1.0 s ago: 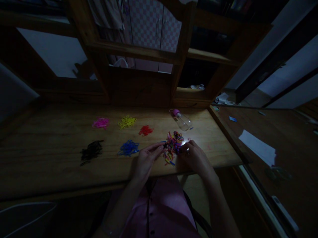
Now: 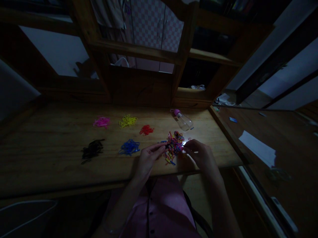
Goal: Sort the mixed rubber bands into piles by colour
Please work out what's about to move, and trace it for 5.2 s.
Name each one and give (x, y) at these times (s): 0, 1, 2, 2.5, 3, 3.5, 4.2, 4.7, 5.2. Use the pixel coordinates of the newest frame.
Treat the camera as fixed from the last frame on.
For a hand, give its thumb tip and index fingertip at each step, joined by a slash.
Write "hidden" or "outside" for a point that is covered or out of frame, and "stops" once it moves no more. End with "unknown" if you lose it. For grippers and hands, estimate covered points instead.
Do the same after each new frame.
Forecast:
small bunch of dark rubber bands: (166, 145) (122, 142) hidden hidden hidden hidden hidden hidden hidden
black rubber band: hidden (189, 144) (166, 142) (85, 149) hidden hidden hidden hidden hidden
left hand: (166, 148)/(166, 143) (124, 148)/(124, 142) (73, 154)/(76, 148) unknown
right hand: (186, 149)/(185, 147) (193, 147)/(191, 145) (170, 147)/(169, 142) (92, 156)/(85, 154) (170, 134)/(168, 131) (181, 142)/(174, 137) (171, 134)/(170, 132) (183, 147)/(183, 147) (181, 147)/(183, 148)

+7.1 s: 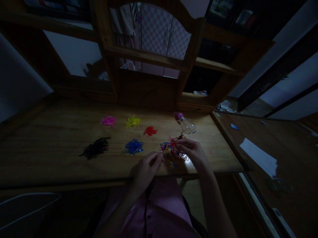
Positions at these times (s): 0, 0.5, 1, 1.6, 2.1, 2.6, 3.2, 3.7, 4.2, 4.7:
small bunch of pink rubber bands: (173, 143) (166, 153) (166, 151) (168, 156) (172, 164) stops
left hand: (162, 156)/(164, 161) (163, 149)/(170, 151) (166, 155)/(170, 151) (165, 155)/(166, 153) (171, 163)/(173, 163) stops
right hand: (177, 146)/(176, 143) (170, 157)/(168, 155) (168, 157)/(165, 158) (171, 135)/(171, 133) (174, 136)/(169, 134) (169, 147)/(166, 146) (164, 146)/(163, 147) (170, 145)/(165, 142) (169, 148)/(165, 148) (166, 146)/(163, 147)

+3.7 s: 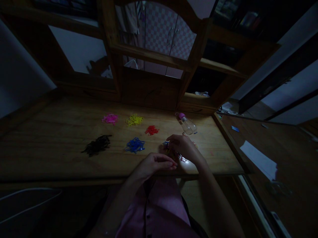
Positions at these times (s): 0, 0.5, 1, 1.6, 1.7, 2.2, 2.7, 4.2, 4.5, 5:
small bunch of pink rubber bands: (175, 165) (174, 164) (175, 165) (175, 167) (175, 168) (175, 171) (175, 171) (166, 150) (166, 149) (141, 132)
left hand: (174, 165)/(176, 164) (174, 165)/(176, 164) (174, 164)/(175, 164) (174, 168)/(176, 166) (175, 170)/(178, 169) (176, 171)/(178, 169) (176, 171)/(178, 169) (163, 150)/(170, 149) (166, 153)/(166, 154) (139, 133)/(141, 133)
right hand: (172, 145)/(166, 141) (170, 148)/(167, 148) (167, 146)/(165, 147) (163, 151)/(160, 148) (163, 152)/(159, 149) (168, 151)/(162, 149) (163, 137)/(161, 137) (201, 147)/(198, 149) stops

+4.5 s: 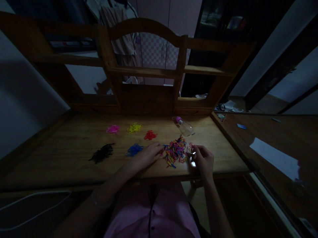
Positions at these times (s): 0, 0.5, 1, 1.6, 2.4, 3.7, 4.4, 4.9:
small bunch of pink rubber bands: (162, 151) (140, 137) (117, 128) hidden hidden hidden hidden hidden
red rubber band: hidden hidden hidden hidden hidden (183, 154) (154, 133) hidden
left hand: (163, 155)/(163, 156) (138, 139)/(140, 139) (121, 122)/(120, 124) (167, 156)/(167, 157) stops
right hand: (195, 146)/(193, 149) (197, 147)/(194, 149) (198, 147)/(194, 148) (194, 160)/(192, 157) (184, 159)/(184, 159) (184, 155)/(184, 155) (156, 134)/(155, 132) (191, 137)/(189, 134)

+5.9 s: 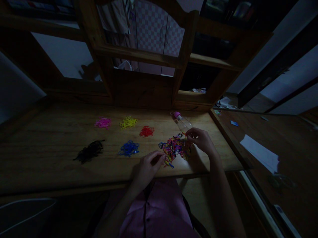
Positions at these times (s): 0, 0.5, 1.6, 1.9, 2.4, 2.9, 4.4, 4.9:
red rubber band: (185, 137) (172, 144) (163, 142) (150, 129) hidden hidden hidden hidden
yellow rubber band: hidden (164, 148) (124, 120) hidden hidden hidden hidden hidden
left hand: (165, 157)/(166, 158) (163, 153)/(163, 147) (124, 121)/(125, 123) (130, 129)/(131, 125) (153, 161)/(155, 163) (152, 163)/(155, 165) stops
right hand: (189, 136)/(187, 135) (177, 149)/(175, 147) (167, 144)/(165, 143) (154, 130)/(152, 130) (193, 131)/(190, 130) (194, 145)/(191, 145) (173, 116)/(164, 114) (186, 143)/(178, 138)

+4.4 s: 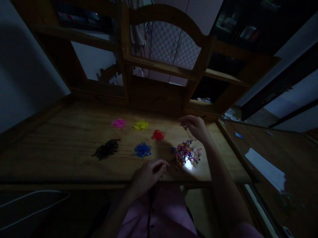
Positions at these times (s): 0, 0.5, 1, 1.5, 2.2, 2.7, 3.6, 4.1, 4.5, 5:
right hand: (187, 123)/(179, 121) (196, 150)/(189, 144) (200, 152)/(194, 150) (201, 156)/(194, 153) (200, 159)/(197, 159) (193, 160)/(192, 159) (198, 159)/(196, 158) (196, 162)/(194, 157) (200, 158)/(198, 158) (201, 155)/(200, 155)

